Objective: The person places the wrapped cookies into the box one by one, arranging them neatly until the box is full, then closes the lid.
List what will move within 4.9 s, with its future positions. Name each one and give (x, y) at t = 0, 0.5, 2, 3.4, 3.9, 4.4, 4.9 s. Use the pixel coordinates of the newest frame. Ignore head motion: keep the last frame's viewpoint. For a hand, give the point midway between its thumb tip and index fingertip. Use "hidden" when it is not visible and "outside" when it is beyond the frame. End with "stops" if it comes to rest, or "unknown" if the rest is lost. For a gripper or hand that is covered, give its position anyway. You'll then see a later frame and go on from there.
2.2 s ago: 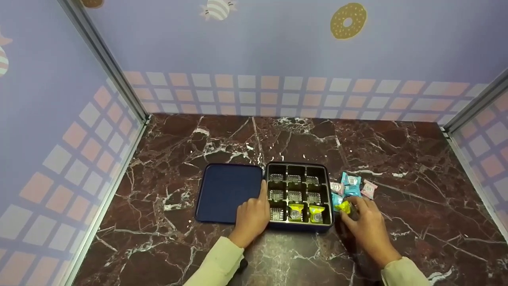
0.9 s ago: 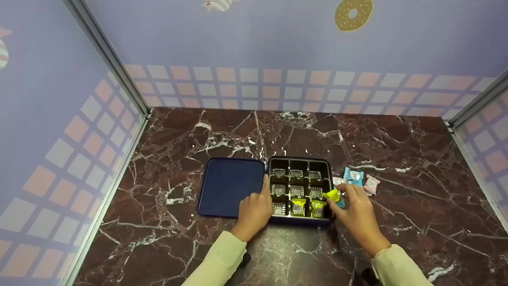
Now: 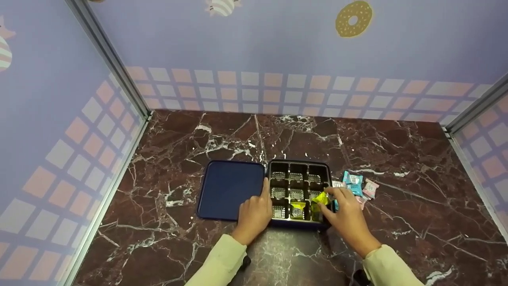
yellow wrapped cookie: (321, 199) (317, 198) (285, 207) (278, 208) stops
right hand: (319, 194) (313, 194) (281, 202) (273, 205) (272, 206) (274, 208) (279, 206)

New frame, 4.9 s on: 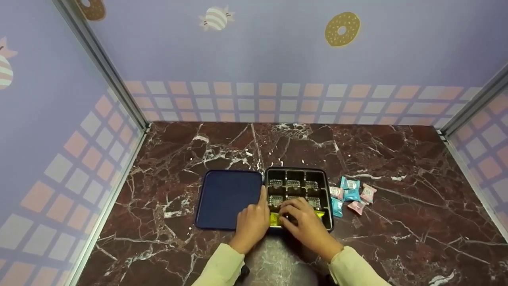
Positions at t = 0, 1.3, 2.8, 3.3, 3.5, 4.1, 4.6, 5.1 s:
right hand: (277, 213) (297, 200) (326, 195) (336, 196) (337, 196) (336, 200) stops

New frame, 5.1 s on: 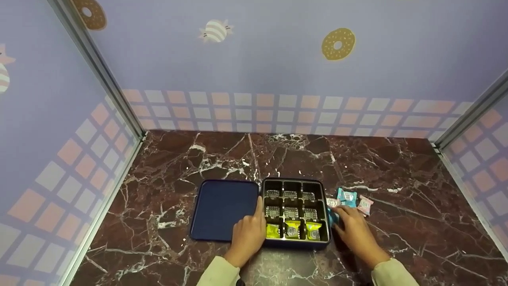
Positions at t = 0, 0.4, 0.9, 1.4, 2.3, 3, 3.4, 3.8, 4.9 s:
blue wrapped cookie: (333, 217) (334, 217) (334, 218) (335, 217) (339, 212) (338, 210) (334, 207) (330, 205) (317, 207)
right hand: (330, 213) (329, 213) (330, 213) (333, 212) (337, 207) (336, 205) (333, 203) (328, 201) (313, 204)

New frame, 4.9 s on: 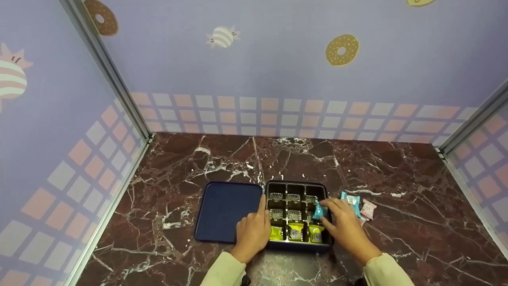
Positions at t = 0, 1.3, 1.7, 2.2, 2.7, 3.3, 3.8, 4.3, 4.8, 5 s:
right hand: (316, 207) (313, 207) (316, 206) (324, 205) (334, 204) (343, 207) (345, 206) stops

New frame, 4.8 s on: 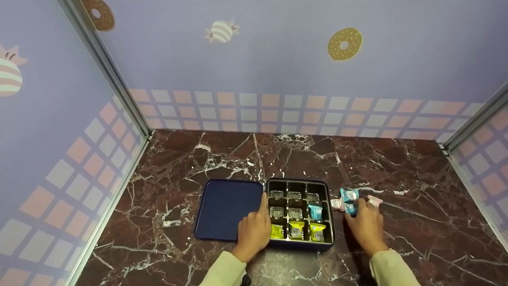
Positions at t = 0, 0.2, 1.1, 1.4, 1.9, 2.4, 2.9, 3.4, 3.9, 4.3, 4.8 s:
blue wrapped cookie: (350, 209) (351, 209) (352, 210) (352, 210) (351, 208) (349, 206) (345, 205) (341, 203) (338, 203) (336, 203) (331, 203)
right hand: (348, 205) (349, 205) (351, 205) (351, 206) (348, 204) (346, 203) (344, 201) (339, 199) (336, 199) (333, 199) (329, 199)

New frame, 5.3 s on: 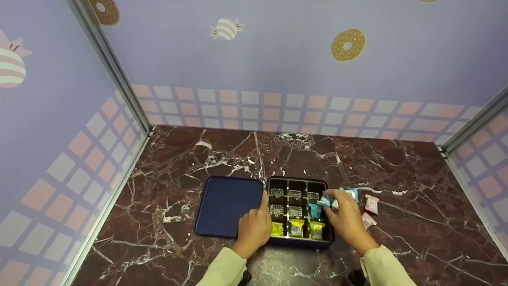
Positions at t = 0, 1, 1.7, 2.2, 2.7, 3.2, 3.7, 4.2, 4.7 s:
blue wrapped cookie: (325, 201) (306, 205) (300, 207) (296, 211) stops
right hand: (321, 197) (301, 201) (293, 202) (294, 203) (303, 199) (314, 196) (321, 193) (335, 190) (346, 190)

